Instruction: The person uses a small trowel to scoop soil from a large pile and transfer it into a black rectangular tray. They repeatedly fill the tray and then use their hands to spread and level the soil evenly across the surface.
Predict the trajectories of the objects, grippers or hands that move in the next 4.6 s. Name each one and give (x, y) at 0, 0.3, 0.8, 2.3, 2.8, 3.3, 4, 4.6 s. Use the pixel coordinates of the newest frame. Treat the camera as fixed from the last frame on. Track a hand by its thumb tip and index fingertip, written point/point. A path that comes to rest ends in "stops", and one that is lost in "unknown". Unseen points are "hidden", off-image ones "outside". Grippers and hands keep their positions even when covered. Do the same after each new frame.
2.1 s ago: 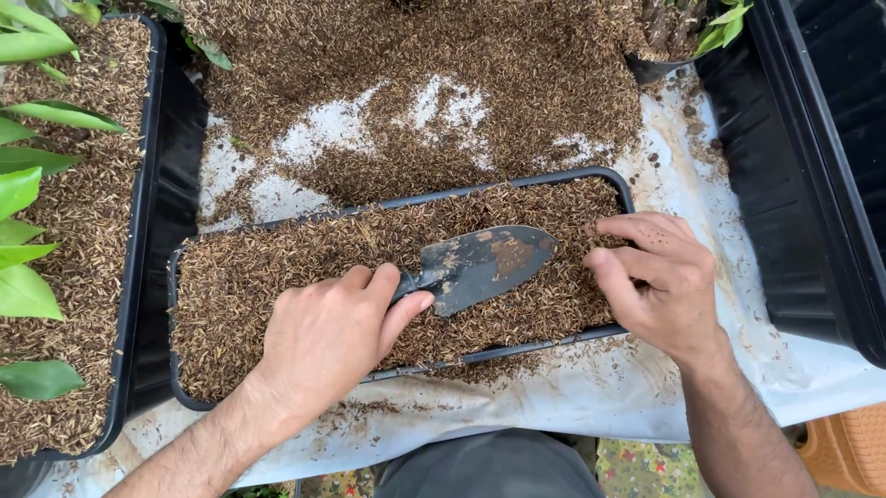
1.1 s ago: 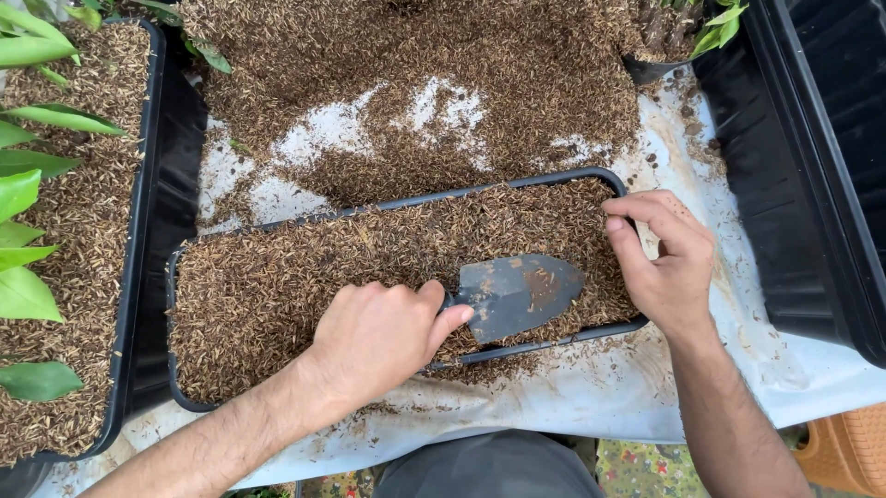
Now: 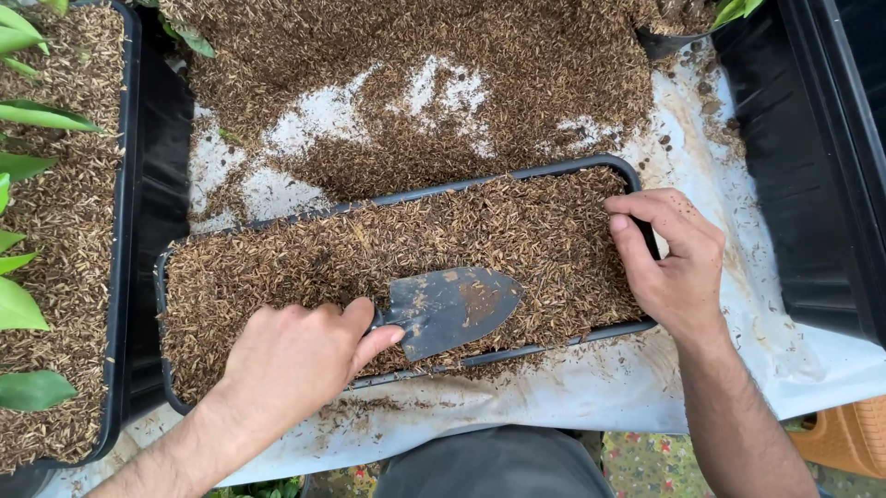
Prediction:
small dark garden trowel: (436, 313) (434, 321) (483, 327) (493, 314) (472, 267) (455, 279) (474, 247) (458, 260)
left hand: (395, 338)/(344, 334) (394, 350)/(341, 346) (446, 349)/(394, 342) (458, 336)/(406, 329) (436, 286)/(390, 289) (423, 304)/(376, 303) (443, 266)/(396, 272) (424, 279)/(380, 283)
right hand: (615, 213)/(608, 204) (614, 210)/(607, 200) (612, 211)/(606, 201) (610, 212)/(602, 203) (611, 208)/(598, 199) (611, 209)/(599, 196) (608, 208)/(592, 197) (606, 207)/(590, 195)

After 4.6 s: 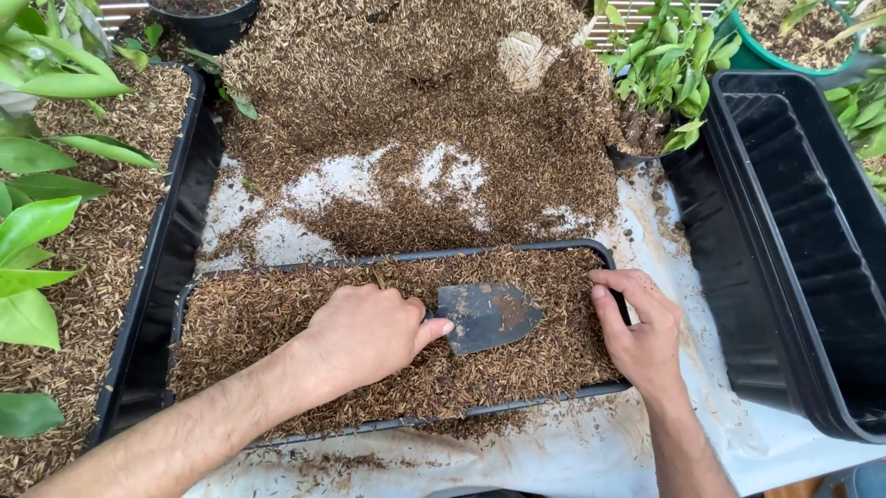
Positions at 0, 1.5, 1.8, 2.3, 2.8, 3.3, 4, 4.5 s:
small dark garden trowel: (475, 317) (495, 280) (490, 284) (498, 306) (495, 307) (490, 317) (483, 335) (487, 362)
left hand: (448, 330)/(399, 334) (475, 294)/(422, 304) (472, 298)/(417, 309) (474, 318)/(415, 330) (470, 323)/(418, 326) (460, 334)/(405, 339) (457, 352)/(402, 349) (460, 376)/(403, 371)

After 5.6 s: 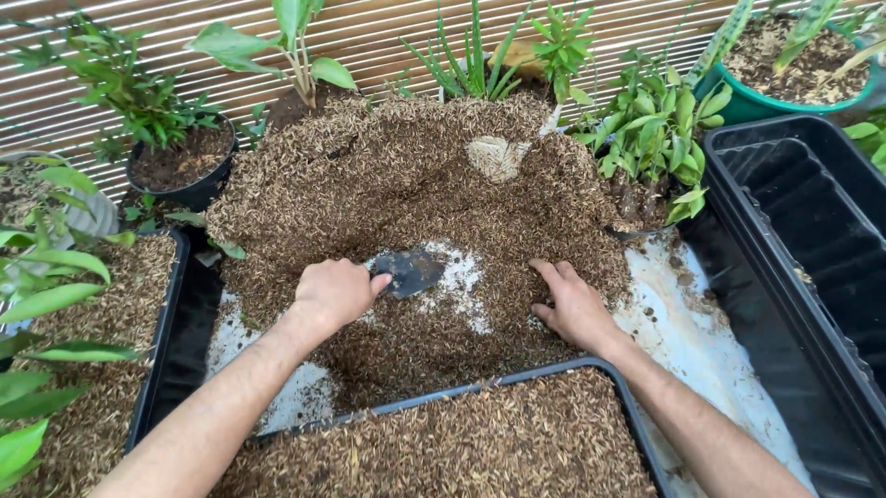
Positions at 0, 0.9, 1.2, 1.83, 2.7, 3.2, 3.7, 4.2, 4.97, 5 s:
small dark garden trowel: (400, 274) (455, 253) (458, 266) (504, 409) (476, 388) (426, 319) (464, 252) (467, 255) (519, 443) (519, 448)
left hand: (388, 282)/(351, 296) (449, 260)/(420, 271) (448, 269)/(411, 285) (485, 436)/(433, 427) (441, 424)/(386, 421) (405, 322)/(373, 335) (444, 252)/(422, 280) (455, 252)/(431, 271) (498, 465)/(447, 459) (499, 473)/(447, 463)
right hand: (537, 311)/(532, 263) (515, 255)/(505, 219) (524, 261)/(511, 221) (607, 416)/(588, 353) (636, 408)/(588, 378) (583, 287)/(568, 275) (528, 254)/(522, 236) (520, 251)/(521, 221) (620, 438)/(613, 393) (620, 444)/(613, 399)

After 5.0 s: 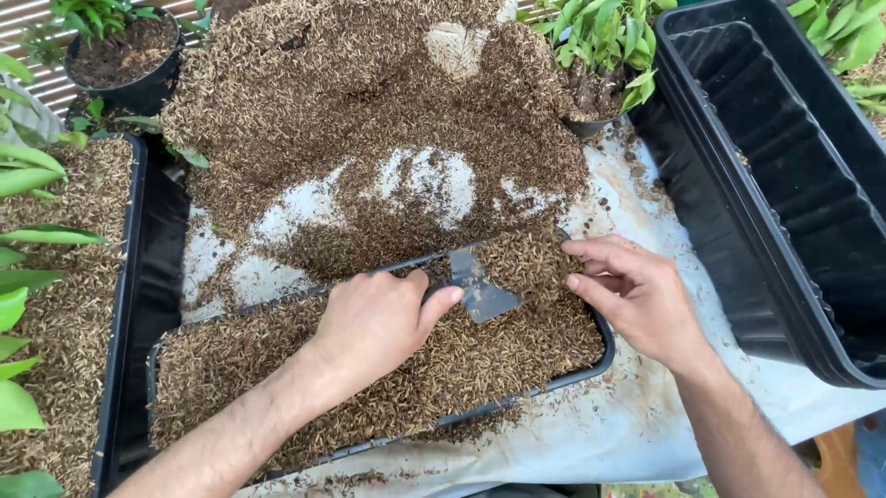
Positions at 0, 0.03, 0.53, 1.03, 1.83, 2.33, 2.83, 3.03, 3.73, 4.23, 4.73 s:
small dark garden trowel: (479, 285) (479, 290) (484, 281) (472, 252) (447, 187) (434, 148) (446, 161) (463, 199) (500, 333) (504, 302) (478, 308)
left hand: (460, 298)/(417, 310) (461, 305)/(417, 313) (461, 317)/(412, 311) (437, 287)/(385, 289) (425, 184)/(405, 216) (421, 148)/(401, 178) (427, 162)/(399, 193) (440, 204)/(403, 234) (481, 360)/(425, 360) (460, 339)/(408, 337) (443, 330)/(406, 346)
right hand: (569, 280)/(564, 241) (569, 285)/(563, 246) (577, 288)/(563, 264) (577, 266)/(562, 254) (512, 160)/(510, 141) (476, 141)/(475, 112) (506, 151)/(505, 118) (537, 191)/(535, 151) (590, 344)/(589, 314) (603, 343)/(597, 323) (612, 299)/(610, 279)

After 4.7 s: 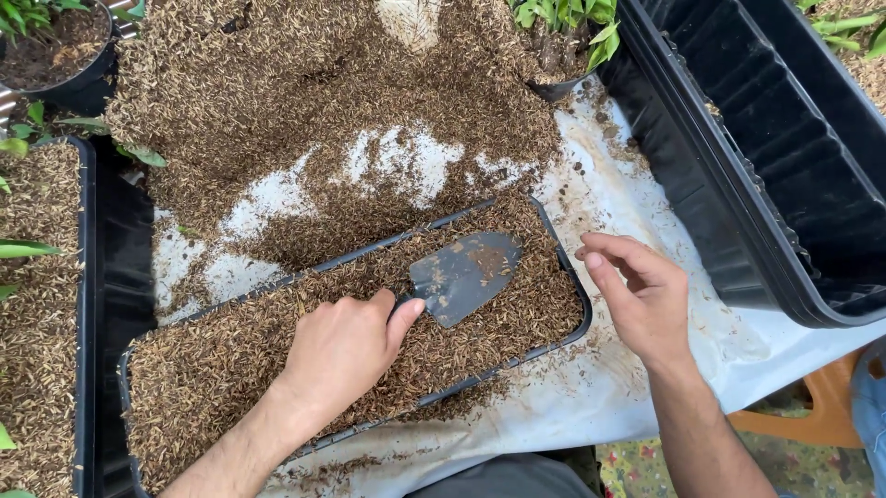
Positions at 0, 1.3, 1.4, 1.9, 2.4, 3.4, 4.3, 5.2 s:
small dark garden trowel: (454, 281) (467, 331) (465, 331) (499, 331) (475, 347) (465, 312) (473, 280) (473, 301)
left hand: (420, 306)/(386, 326) (436, 358)/(389, 365) (429, 354)/(382, 362) (465, 349)/(412, 354) (441, 368)/(392, 374) (427, 329)/(387, 343) (445, 301)/(399, 321) (444, 320)/(399, 336)
right hand: (588, 258)/(585, 239) (582, 254)/(575, 235) (585, 255)/(577, 236) (579, 250)/(574, 228) (582, 253)/(574, 231) (600, 243)/(585, 215) (601, 243)/(583, 215) (597, 242)/(578, 219)

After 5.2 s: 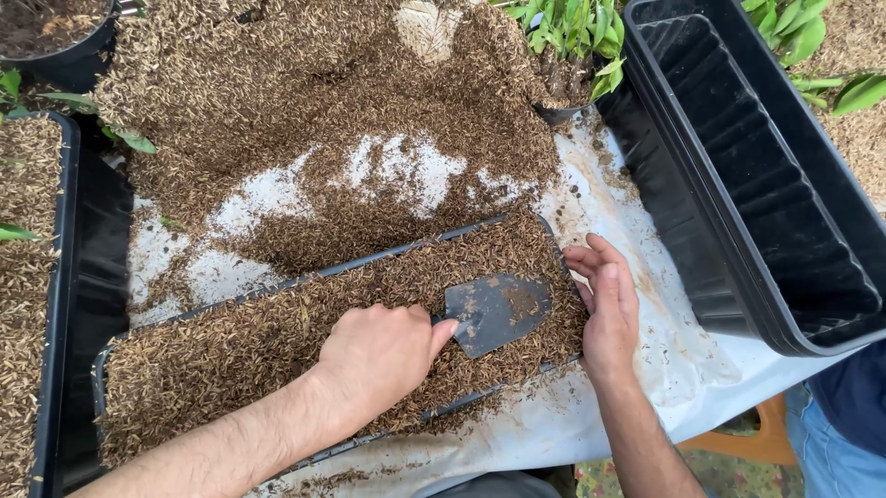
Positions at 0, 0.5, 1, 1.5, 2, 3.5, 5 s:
small dark garden trowel: (485, 314) (465, 266) (453, 280) (475, 249) (468, 261) (398, 291) (405, 339)
left hand: (456, 331)/(407, 345) (428, 271)/(386, 291) (425, 289)/(378, 318) (446, 258)/(406, 289) (442, 266)/(401, 297) (360, 305)/(317, 332) (363, 346)/(321, 365)

